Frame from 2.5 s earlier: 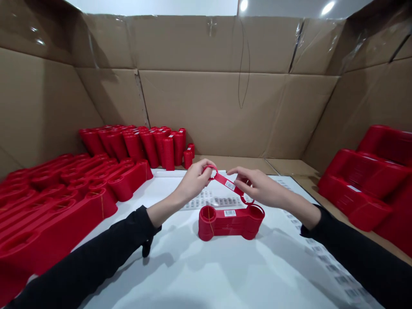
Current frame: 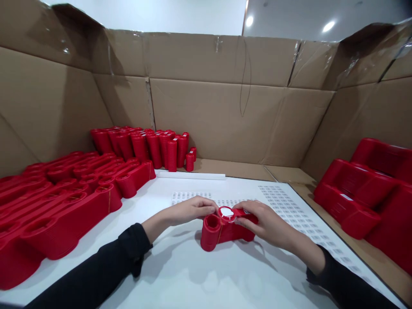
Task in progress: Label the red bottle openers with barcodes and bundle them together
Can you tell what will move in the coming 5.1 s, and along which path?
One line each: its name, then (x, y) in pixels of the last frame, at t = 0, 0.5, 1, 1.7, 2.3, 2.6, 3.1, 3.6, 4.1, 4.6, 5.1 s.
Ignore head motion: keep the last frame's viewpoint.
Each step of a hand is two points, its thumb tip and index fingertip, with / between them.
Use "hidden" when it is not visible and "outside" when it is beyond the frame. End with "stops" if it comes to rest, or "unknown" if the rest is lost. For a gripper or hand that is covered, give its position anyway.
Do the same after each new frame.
single red bottle opener with barcode: (238, 213) (243, 223) (245, 223) (232, 208) (226, 213) (227, 211) (232, 210) stops
stack of red bottle openers: (227, 230) (229, 243) (227, 233) (226, 224) (225, 226) (226, 226) (229, 226) (231, 223) stops
thin yellow rubber band: (220, 229) (217, 222) (214, 216) (214, 211) (214, 207) (217, 211) (221, 213) (223, 213) (223, 215) (224, 215) (227, 221)
left hand: (219, 212)/(221, 221) (223, 243)/(224, 232) (207, 214)/(215, 218) (214, 192)/(217, 189) (222, 195)/(221, 199) (223, 205)/(220, 207) (218, 219)/(219, 214) (219, 220)/(220, 210) (221, 222)/(228, 216) stops
right hand: (236, 220)/(232, 218) (238, 232)/(235, 227) (241, 225)/(232, 224) (233, 210)/(234, 217) (228, 220)/(224, 223) (229, 219)/(219, 216) (231, 219)/(223, 217) (232, 220)/(229, 221) (232, 224)/(230, 224) (232, 227)/(232, 227) (236, 234)/(237, 234)

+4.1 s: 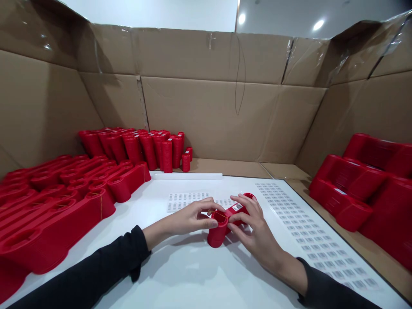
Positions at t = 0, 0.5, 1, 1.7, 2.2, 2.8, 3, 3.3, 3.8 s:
single red bottle opener with barcode: (234, 209) (234, 207) (233, 209) (229, 204) (224, 198) hidden hidden hidden hidden
stack of red bottle openers: (229, 222) (228, 222) (228, 222) (228, 215) (223, 215) (227, 191) (222, 186) (218, 175) (227, 162)
thin yellow rubber band: (221, 216) (222, 216) (225, 222) (209, 202) hidden hidden hidden hidden hidden
left hand: (219, 224)/(226, 217) (221, 224)/(228, 218) (221, 223)/(228, 217) (216, 205)/(209, 191) (211, 196)/(203, 187) (210, 171)/(213, 174) (208, 166)/(209, 167) (203, 156)/(203, 153) (201, 136)/(203, 129)
right hand: (231, 225)/(229, 225) (231, 228)/(231, 228) (235, 235)/(236, 235) (240, 214)/(239, 202) (236, 215)/(240, 198) (244, 180)/(241, 179) (242, 176)/(235, 175) (241, 165)/(224, 167) (255, 154)/(238, 149)

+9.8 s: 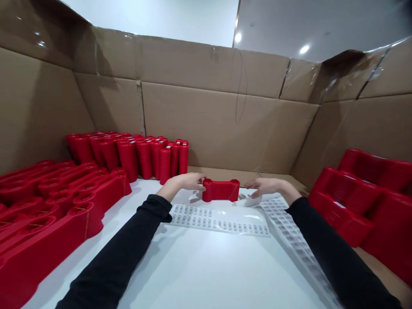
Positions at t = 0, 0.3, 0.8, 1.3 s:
long white roll: (243, 194) (263, 195) (250, 162) (245, 177)
right hand: (253, 198)/(243, 189) (263, 198)/(255, 197) (248, 162)/(241, 155) (238, 183)/(240, 186)

